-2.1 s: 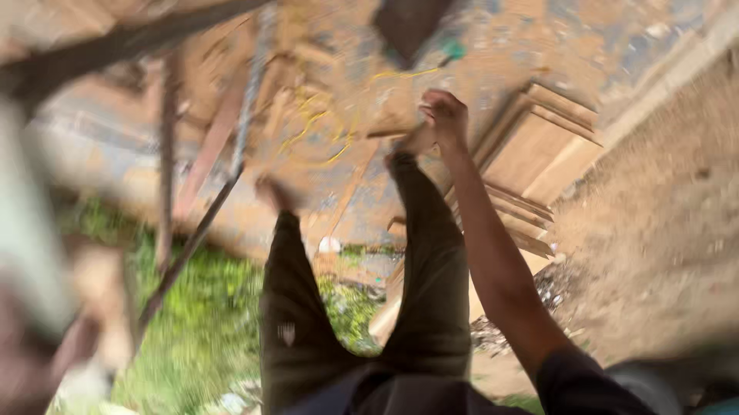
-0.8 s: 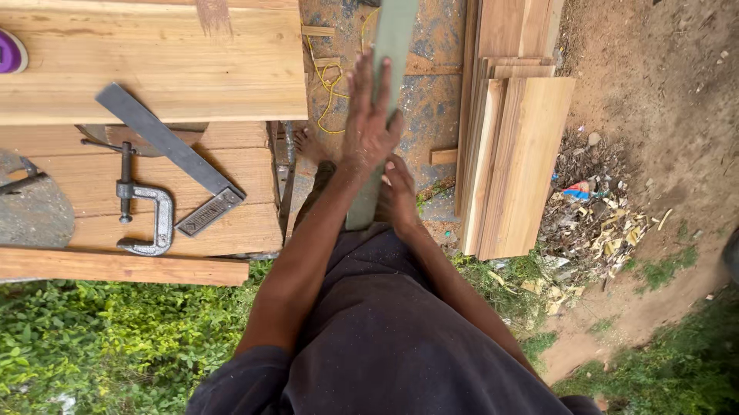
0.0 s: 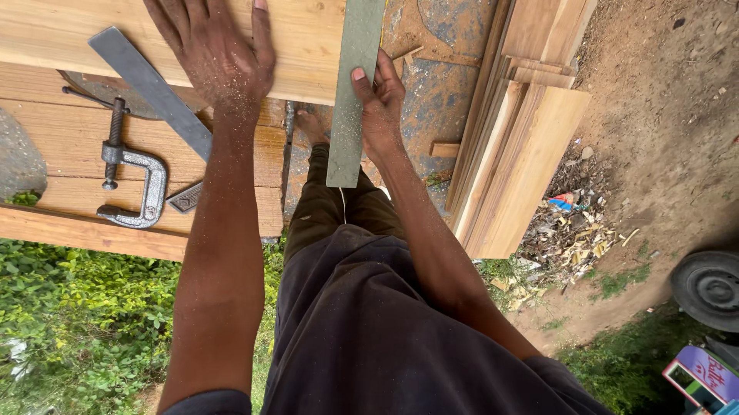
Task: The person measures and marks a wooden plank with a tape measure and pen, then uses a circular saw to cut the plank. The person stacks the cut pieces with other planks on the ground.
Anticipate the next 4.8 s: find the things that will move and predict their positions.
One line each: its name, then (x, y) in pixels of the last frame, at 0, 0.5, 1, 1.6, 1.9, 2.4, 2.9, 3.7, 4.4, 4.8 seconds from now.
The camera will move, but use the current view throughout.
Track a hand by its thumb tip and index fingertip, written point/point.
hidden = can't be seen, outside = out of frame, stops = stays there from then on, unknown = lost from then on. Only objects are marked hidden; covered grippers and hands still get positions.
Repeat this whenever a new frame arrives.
long grey-green straightedge: (357, 69) (357, 73) (358, 75) (380, 57) (366, 47) (358, 47) (359, 60) (481, 171) (234, 213) (114, 251)
right hand: (354, 72)/(364, 45) (356, 71)/(366, 39) (350, 70)/(364, 49) (361, 63)/(377, 58) (365, 35)/(368, 27) (359, 38)/(359, 31) (363, 40)/(360, 30) (473, 180)/(479, 188) (348, 237)/(330, 213) (213, 230)/(166, 220)

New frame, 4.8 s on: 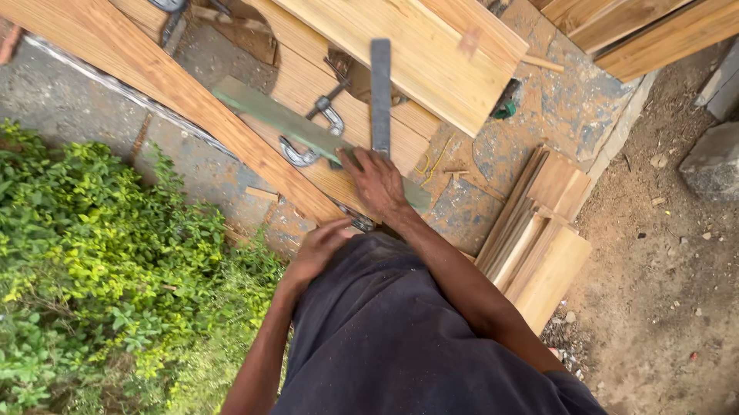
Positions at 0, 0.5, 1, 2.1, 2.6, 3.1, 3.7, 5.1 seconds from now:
long grey-green straightedge: (318, 141) (315, 117) stops
wide two-tone wooden plank: (398, 29) (398, 29) (398, 29) (398, 29) outside outside outside (369, 13)
purple tape measure: hidden outside (313, 49) (299, 45) stops
steel try square: (381, 115) (381, 115) (392, 73) (393, 135) stops
left hand: (343, 240)/(344, 224) (320, 309)/(314, 303) (280, 227)/(279, 226) (298, 165)/(298, 181) (280, 3)/(297, 29) outside outside outside
right hand: (354, 174)/(341, 148) (353, 6)/outside (336, 84)/(329, 47) (472, 86)/(468, 92) (483, 61)/(486, 86) (573, 97)/(598, 88) (577, 122)/(559, 117) (480, 135)/(493, 135)

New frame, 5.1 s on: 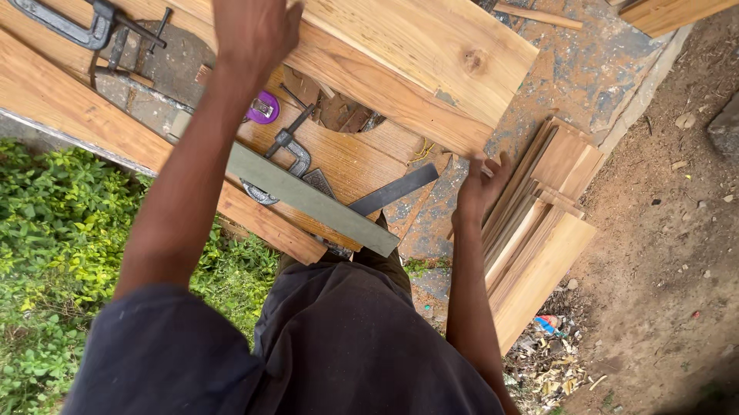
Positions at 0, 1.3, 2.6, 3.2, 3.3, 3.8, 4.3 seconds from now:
wide two-tone wooden plank: (335, 29) (295, 25) stops
purple tape measure: (262, 108) (511, 274) (477, 134) (475, 134) (472, 135) (464, 137) (465, 129)
left hand: (285, 32)/(262, 7) (242, 93)/(248, 93) unknown
right hand: (474, 157)/(493, 152) (500, 247)/(503, 242) (462, 122)/(466, 123) (470, 129)/(463, 123) (469, 130)/(461, 124) (475, 111)/(477, 108) (538, 142)/(553, 139)

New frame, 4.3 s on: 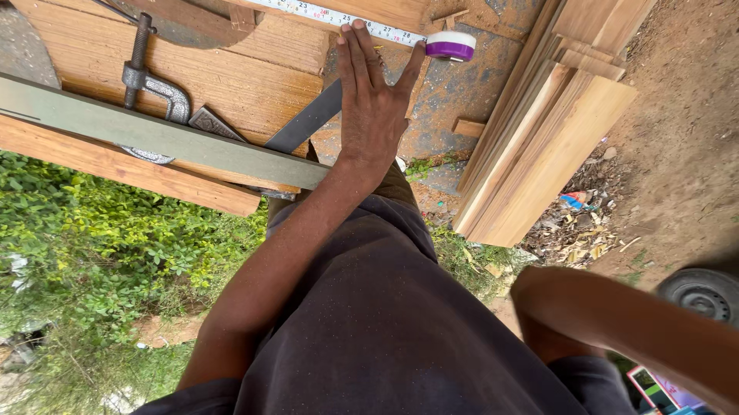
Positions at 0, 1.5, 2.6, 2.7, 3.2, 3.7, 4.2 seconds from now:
purple tape measure: (450, 46) (421, 30) (450, 76) (448, 73) (440, 48) (435, 53) (454, 45)
blue ballpoint pen: hidden (400, 24) (460, 24) (461, 21) (453, 4) (440, 21) (446, 14)
left hand: (383, 92)/(420, 40) (378, 103)/(398, 36) outside outside outside outside (395, 109)/(393, 17)
right hand: (548, 89)/(573, 86) (394, 29)/(418, 24) (442, 37)/(454, 56) (440, 35)/(453, 53) (431, 24)/(441, 32) (421, 29)/(438, 44) (429, 28)/(444, 36)

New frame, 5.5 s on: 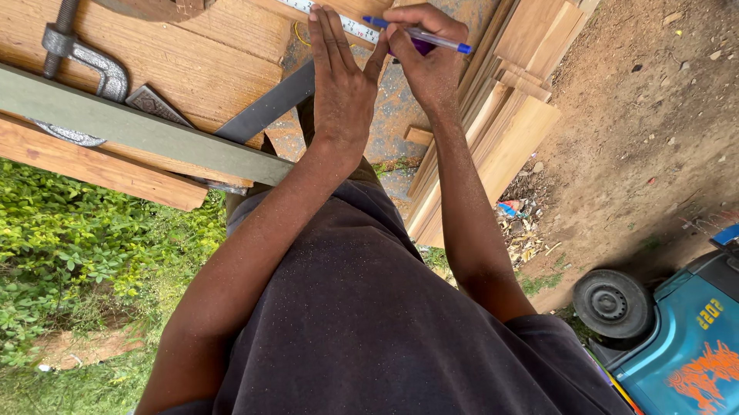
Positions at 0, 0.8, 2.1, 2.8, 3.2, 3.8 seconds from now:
purple tape measure: (420, 43) (415, 39) (414, 41) (396, 33) outside outside
blue ballpoint pen: (417, 35) (412, 32) (422, 33) (414, 26) outside outside
left hand: (341, 90)/(384, 27) (342, 90)/(383, 35) (343, 88)/(384, 35) (352, 77)/(376, 18) (352, 82)/outside (309, 89)/(298, 2)
right hand: (394, 22)/(388, 13) (378, 24)/(380, 26) (388, 22)/(382, 29) (385, 23)/(396, 27) outside outside

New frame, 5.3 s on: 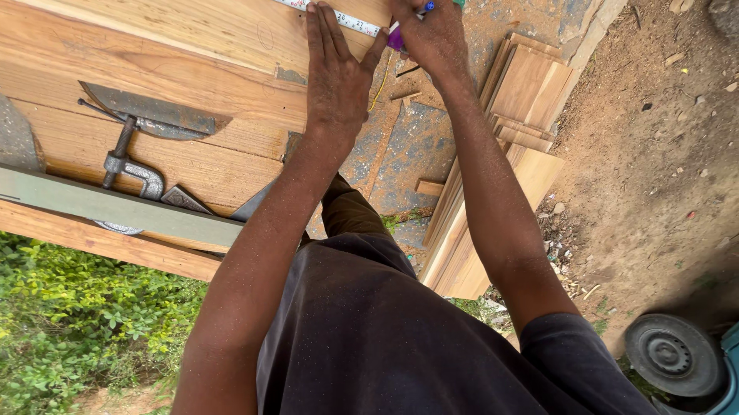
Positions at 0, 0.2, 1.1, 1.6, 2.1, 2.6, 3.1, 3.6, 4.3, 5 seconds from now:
long grey-green straightedge: (115, 209) (115, 209) (115, 209) (115, 209) (115, 209) (115, 209) (115, 209) (115, 209) (115, 209) (172, 223)
wide two-tone wooden plank: (173, 35) (173, 35) (173, 35) (173, 35) (173, 35) (173, 35) (173, 35) outside outside (13, 96)
purple tape measure: (398, 38) (403, 35) (384, 39) (382, 35) (380, 31) (290, 94) (38, 114) stops
steel try square: (252, 205) (252, 205) (252, 205) (252, 205) (252, 205) (252, 205) (252, 205) (252, 205) (252, 205) (298, 196)
blue ballpoint pen: (423, 8) (464, 20) hidden hidden (438, 30) (382, 62) (265, 22) (433, 88) (424, 101) (377, 261)
left hand: (359, 96)/(383, 28) (354, 84)/(385, 26) (334, 79)/(378, 21) (336, 81)/(375, 25) (337, 85)/(382, 25) (292, 50)/(267, 30) (148, 46)/outside (129, 65)/outside (120, 68)/outside (242, 254)/(254, 221)
right hand: (398, 2)/(408, 12) outside (396, 26)/(411, 35) (399, 29)/(413, 37) (401, 21)/(410, 26) (358, 72)/(353, 41) (258, 39)/(266, 3) (419, 54)/(431, 74) (422, 85)/(427, 95) (329, 245)/(337, 251)

